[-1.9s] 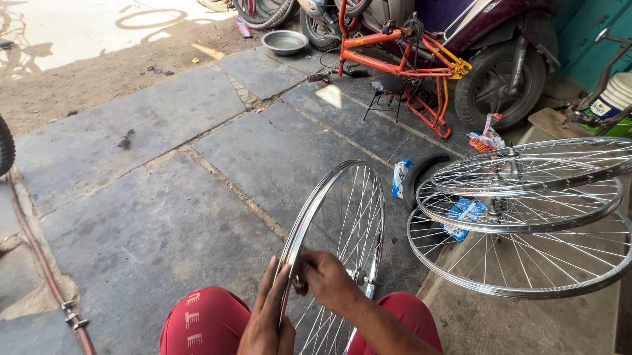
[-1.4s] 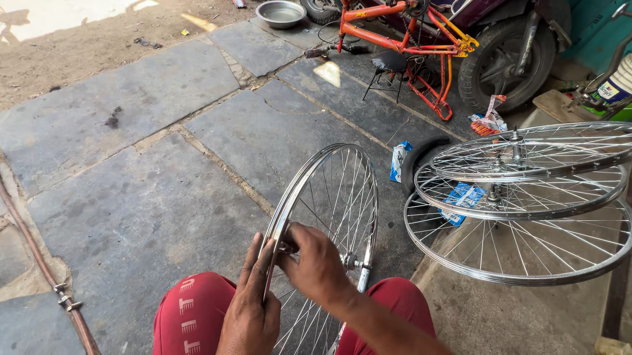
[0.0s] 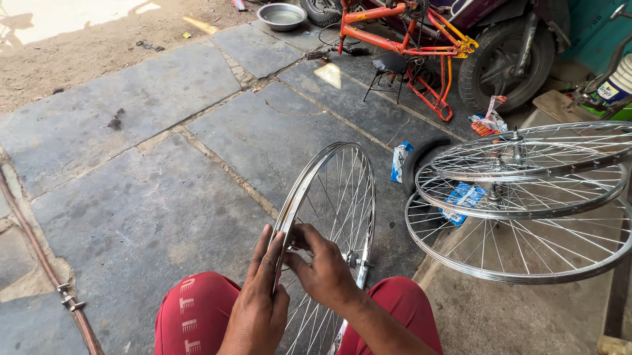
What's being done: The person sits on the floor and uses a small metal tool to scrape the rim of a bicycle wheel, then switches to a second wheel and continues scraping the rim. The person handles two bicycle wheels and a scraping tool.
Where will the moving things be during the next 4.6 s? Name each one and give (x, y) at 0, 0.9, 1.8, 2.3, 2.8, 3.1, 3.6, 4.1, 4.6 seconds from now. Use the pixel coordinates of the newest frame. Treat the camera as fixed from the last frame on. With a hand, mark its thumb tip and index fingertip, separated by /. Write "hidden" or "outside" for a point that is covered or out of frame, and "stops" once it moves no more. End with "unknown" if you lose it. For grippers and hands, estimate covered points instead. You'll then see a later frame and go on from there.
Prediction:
small round metal tool: (288, 247) (289, 253) (296, 246) (289, 246) (292, 266) (292, 252) (290, 230) (293, 264) (292, 244)
left hand: (273, 291)/(277, 235) (272, 295)/(277, 236) (275, 296)/(281, 237) (270, 299)/(270, 240) (273, 315)/(274, 269) (274, 298)/(280, 240) (264, 295)/(272, 232) (278, 313)/(265, 272) (273, 293)/(278, 237)
right hand: (285, 250)/(287, 236) (279, 260)/(284, 249) (290, 251)/(289, 239) (279, 255)/(293, 248) (294, 271)/(293, 259) (289, 245)/(282, 243) (272, 248)/(282, 233) (298, 268)/(301, 256) (287, 249)/(292, 240)

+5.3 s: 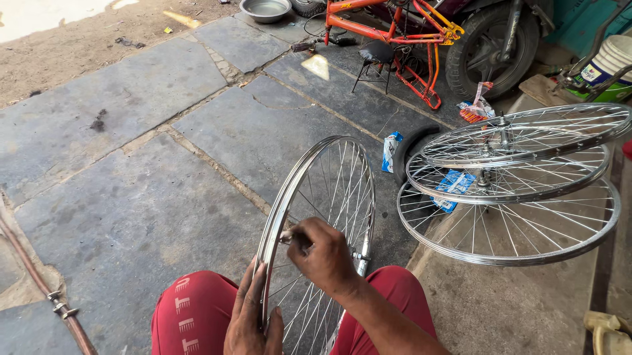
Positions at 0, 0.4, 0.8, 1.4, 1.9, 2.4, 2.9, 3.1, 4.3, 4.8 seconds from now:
chrome spoked bicycle wheel: (320, 247) (324, 246) (325, 246) (319, 246) (318, 246) (322, 247) (321, 247) (321, 246) (318, 246) (308, 234)
small round metal tool: (286, 237) (286, 260) (291, 238) (281, 245) (274, 242) (286, 265) (288, 238) (286, 241) (274, 260) (284, 252)
left hand: (273, 312)/(259, 262) (272, 308)/(271, 259) (272, 288)/(278, 225) (269, 292)/(268, 228) (262, 293)/(260, 233) (271, 308)/(270, 260) (266, 294)/(272, 231) (263, 293)/(267, 235) (265, 301)/(261, 255) (244, 288)/(239, 238)
right hand: (290, 238)/(293, 231) (288, 262)/(284, 254) (289, 252)/(287, 224) (276, 255)/(279, 237) (268, 255)/(273, 243) (287, 254)/(279, 249) (275, 246)/(287, 234) (274, 244)/(285, 234) (275, 249)/(268, 245) (253, 250)/(269, 235)

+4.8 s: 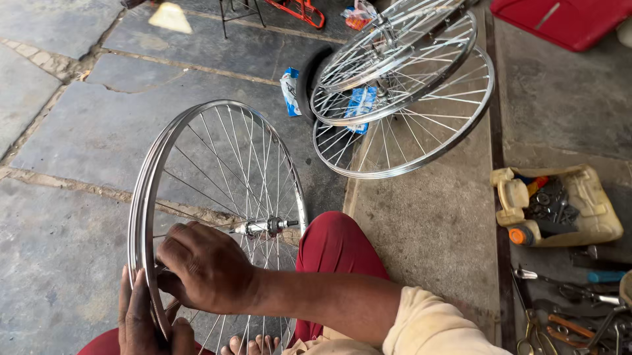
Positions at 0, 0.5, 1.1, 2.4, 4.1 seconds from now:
chrome spoked bicycle wheel: (222, 227) (242, 235) (91, 254) outside hidden
chrome spoked bicycle wheel: (393, 41) (393, 41) (393, 41) (393, 41) (300, 81)
small round metal tool: (194, 266) (199, 253) (313, 231) (312, 214) hidden
left hand: (174, 318)/(135, 275) (229, 306)/(204, 278) (52, 250)/(41, 249) outside unknown
right hand: (155, 283)/(164, 259) (208, 248)/(207, 236) (302, 227)/(299, 212) (318, 212)/(315, 202) (284, 60)/(310, 36)

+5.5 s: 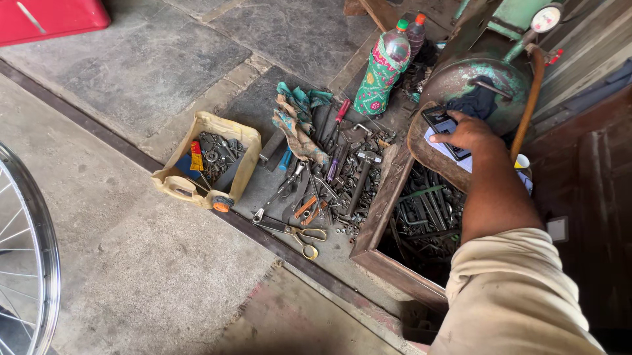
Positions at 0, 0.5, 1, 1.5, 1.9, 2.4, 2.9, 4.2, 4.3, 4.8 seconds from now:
right hand: (419, 141)/(443, 104) (421, 132)/(454, 95) (154, 313)/(145, 290) outside unknown

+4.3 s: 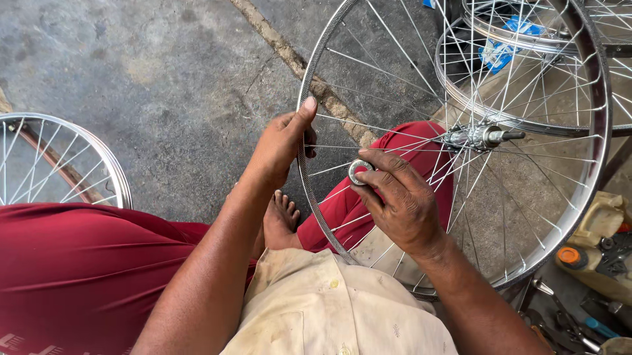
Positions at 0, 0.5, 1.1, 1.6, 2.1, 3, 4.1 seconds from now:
small round metal tool: (360, 172) (347, 176) (350, 176) (324, 183) (322, 192) (322, 188) (320, 186)
left hand: (313, 100)/(315, 129) (310, 77)/(321, 100) (325, 107)/(322, 97) (325, 108)/(319, 92) (320, 112)/(314, 98) stops
right hand: (351, 187)/(362, 175) (343, 192)/(349, 180) (351, 191)/(349, 178) (333, 194)/(326, 182) (322, 198)/(318, 178) (333, 186)/(318, 171) (326, 186)/(319, 172)

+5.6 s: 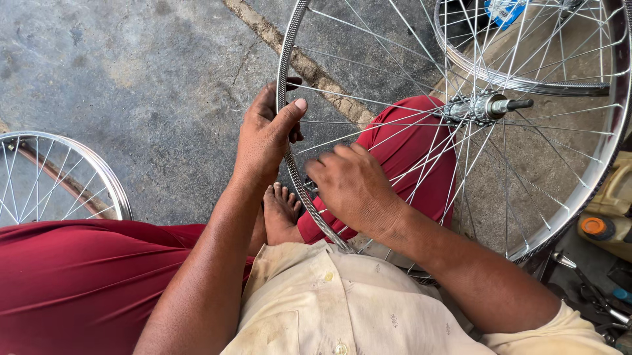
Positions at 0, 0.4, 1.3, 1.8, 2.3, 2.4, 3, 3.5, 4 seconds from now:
small round metal tool: (311, 183) (311, 173) (334, 207) (334, 208) (337, 209) (340, 208) (339, 207) (330, 210) (351, 162)
left hand: (304, 101)/(298, 83) (300, 94)/(299, 83) (297, 89)/(306, 83) (304, 89)/(305, 78) (306, 89)/(308, 75) (307, 89)/(309, 75) (308, 90)/(309, 76) (297, 98)/(300, 84) (296, 105)/(287, 98)
right hand: (321, 183)/(315, 172) (321, 175)/(317, 159) (342, 227)/(337, 204) (344, 228)/(336, 200) (346, 230)/(339, 201) (348, 229)/(344, 209) (347, 225)/(342, 208) (341, 231)/(333, 202) (352, 189)/(358, 171)

